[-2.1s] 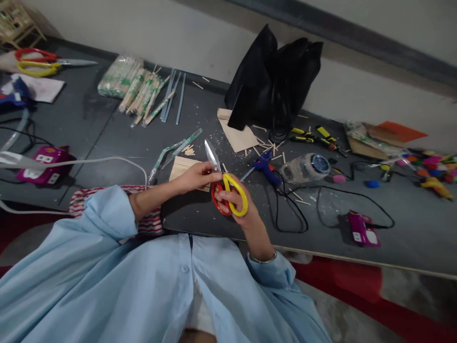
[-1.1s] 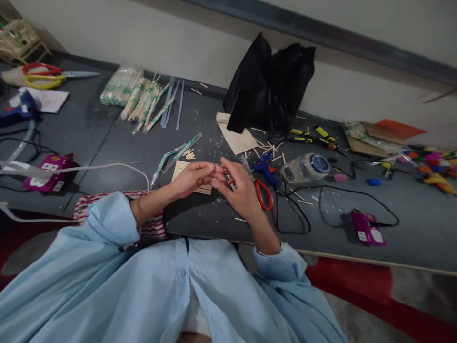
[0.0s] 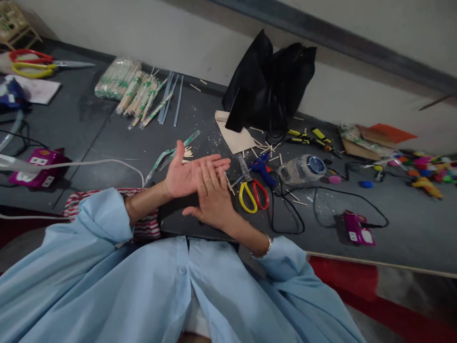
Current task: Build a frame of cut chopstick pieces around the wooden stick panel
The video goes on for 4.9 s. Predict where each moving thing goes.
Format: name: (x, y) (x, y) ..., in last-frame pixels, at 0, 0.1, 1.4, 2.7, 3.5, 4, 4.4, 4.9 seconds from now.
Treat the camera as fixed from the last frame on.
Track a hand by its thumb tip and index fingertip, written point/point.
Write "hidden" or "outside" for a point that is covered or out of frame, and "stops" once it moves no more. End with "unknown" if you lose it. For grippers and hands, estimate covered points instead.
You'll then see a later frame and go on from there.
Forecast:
cut chopstick piece: hidden hidden hidden (229, 163) (219, 168) stops
left hand: (187, 137)/(221, 159) (188, 139)/(223, 161) (187, 136)/(186, 144) (187, 153)/(187, 155) (217, 169)/(213, 169) (218, 175)/(213, 171) stops
right hand: (180, 204)/(196, 164) (178, 203)/(190, 165) (256, 153)/(257, 153) (221, 167)/(225, 167) (213, 171)/(214, 174) (219, 167)/(219, 163) stops

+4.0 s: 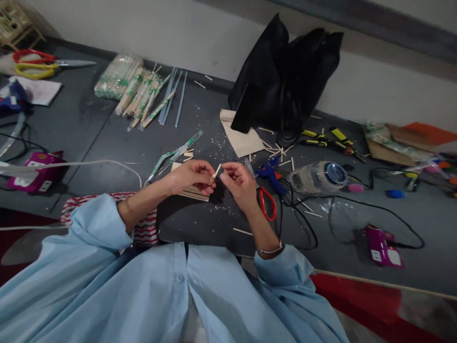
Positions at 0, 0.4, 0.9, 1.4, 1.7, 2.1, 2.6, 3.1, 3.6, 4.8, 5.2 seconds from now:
scissors with red and yellow handles: (262, 194) (262, 194) (262, 194) (254, 191) (254, 191) (255, 188) (227, 188) (224, 188) (233, 190) (225, 191) (226, 193)
cut chopstick piece: (216, 172) (217, 174) (217, 174) (213, 165) (212, 161) (210, 157) (209, 156) (212, 160) (219, 160) (218, 166) (220, 169)
left hand: (218, 182)/(214, 177) (218, 184)/(216, 178) (220, 184)/(218, 178) (212, 174)/(212, 160) (212, 171)/(208, 158) (211, 166)/(206, 151) (201, 164)/(205, 132) (201, 167)/(208, 136) (206, 162)/(209, 142) (216, 170)/(208, 177) (219, 172)/(207, 182)
right hand: (220, 174)/(221, 168) (218, 174)/(221, 167) (217, 173)/(220, 168) (251, 194)/(257, 183) (257, 205)/(261, 186) (241, 193)/(246, 168) (218, 185)/(222, 176) (217, 185)/(219, 180) (223, 185)/(222, 179) (217, 188)/(218, 181) (221, 189)/(218, 184)

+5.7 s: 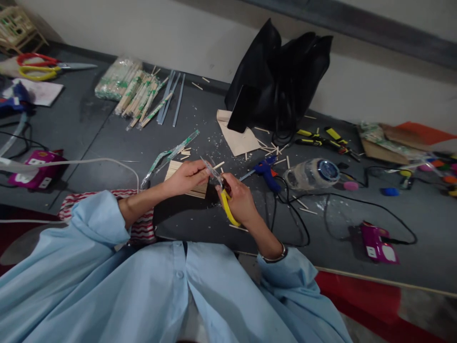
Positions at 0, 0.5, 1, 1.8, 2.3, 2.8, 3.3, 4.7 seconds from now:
scissors with red and yellow handles: (222, 190) (221, 187) (242, 188) (252, 189) stops
cut chopstick piece: (216, 167) (211, 155) (209, 157) (216, 183) (218, 181) (221, 178) (218, 179) (217, 178)
left hand: (215, 170)/(205, 179) (209, 154)/(203, 165) (204, 160)/(203, 166) (205, 186)/(207, 187) (207, 185)/(208, 186) (218, 169)/(218, 173) (223, 174)/(214, 180) (221, 179)/(218, 181)
right hand: (218, 186)/(215, 180) (220, 193)/(214, 173) (241, 186)/(246, 173) (221, 187)/(215, 191) (227, 179)/(220, 183) (220, 177)/(216, 174) (212, 180)/(218, 184) (210, 184)/(214, 171)

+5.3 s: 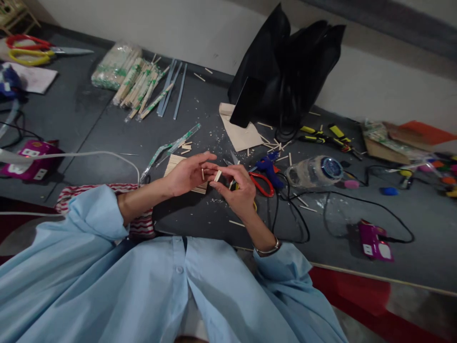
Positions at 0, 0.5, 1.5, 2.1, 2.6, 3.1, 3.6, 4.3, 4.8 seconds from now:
cut chopstick piece: (218, 176) (209, 180) (212, 179) (216, 177) (216, 178) (218, 177) (214, 174) (212, 172) (210, 172)
short chopstick piece: (203, 174) (205, 176) (210, 179) (214, 177) hidden hidden hidden (209, 172) (203, 187)
left hand: (212, 153)/(217, 159) (208, 145)/(224, 158) (211, 169)/(224, 165) (219, 173)/(220, 158) (219, 175)/(223, 165) (220, 174)/(222, 179) (218, 169)/(221, 175) (213, 168)/(220, 173) (213, 169)/(219, 171)
right hand: (210, 181)/(215, 169) (202, 187)/(206, 176) (207, 184)/(208, 172) (210, 182)/(213, 170) (210, 184)/(212, 171) (210, 183)/(215, 170) (208, 179)/(211, 166) stops

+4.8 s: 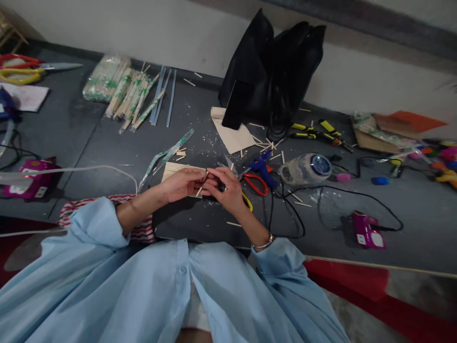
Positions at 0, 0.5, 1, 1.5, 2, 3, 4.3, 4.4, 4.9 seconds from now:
wooden stick panel: (181, 173) (181, 173) (181, 173) (181, 173) (181, 173) (181, 173) (197, 185) (197, 185) (190, 180)
short chopstick piece: (199, 191) (199, 189) (202, 180) (204, 171) hidden hidden hidden hidden hidden
left hand: (208, 173)/(213, 175) (205, 171)/(210, 172) (203, 167)/(209, 169) (208, 174)/(213, 170) (212, 186)/(218, 167) (198, 201)/(216, 160) (197, 199)/(216, 167) (197, 200)/(215, 167) (201, 171)/(210, 150)
right hand: (204, 184)/(205, 169) (210, 179)/(209, 166) (200, 188)/(198, 181) (213, 177)/(210, 175) (209, 181)/(207, 180) (214, 176)/(210, 175) (211, 175)/(207, 174) (211, 175)/(207, 174) (213, 170)/(211, 171)

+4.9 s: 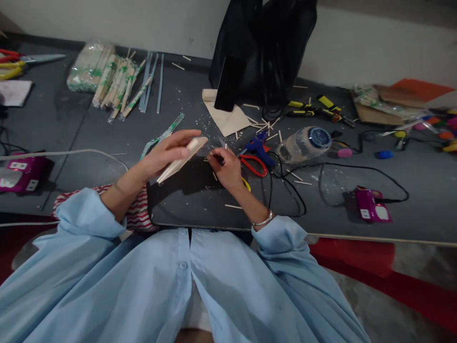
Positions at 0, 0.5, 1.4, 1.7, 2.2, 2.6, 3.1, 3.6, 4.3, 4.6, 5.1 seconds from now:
wooden stick panel: (183, 159) (180, 148) (178, 164) stops
cut chopstick piece: hidden (219, 150) (215, 154) (214, 155) (207, 162) (206, 163) (206, 157) (205, 161) stops
left hand: (194, 150)/(203, 132) (174, 121)/(200, 136) (181, 143)/(184, 137) (182, 146)/(188, 141) (208, 160)/(211, 162) (209, 166)/(210, 171) (206, 157)/(204, 161) (206, 158)/(210, 163) stops
right hand: (209, 155)/(208, 156) (220, 148)/(217, 151) (216, 153)/(212, 154) (214, 154)/(211, 154) (208, 162)/(204, 159) (206, 165)/(201, 159) (200, 169)/(206, 145) (203, 167)/(202, 154) stops

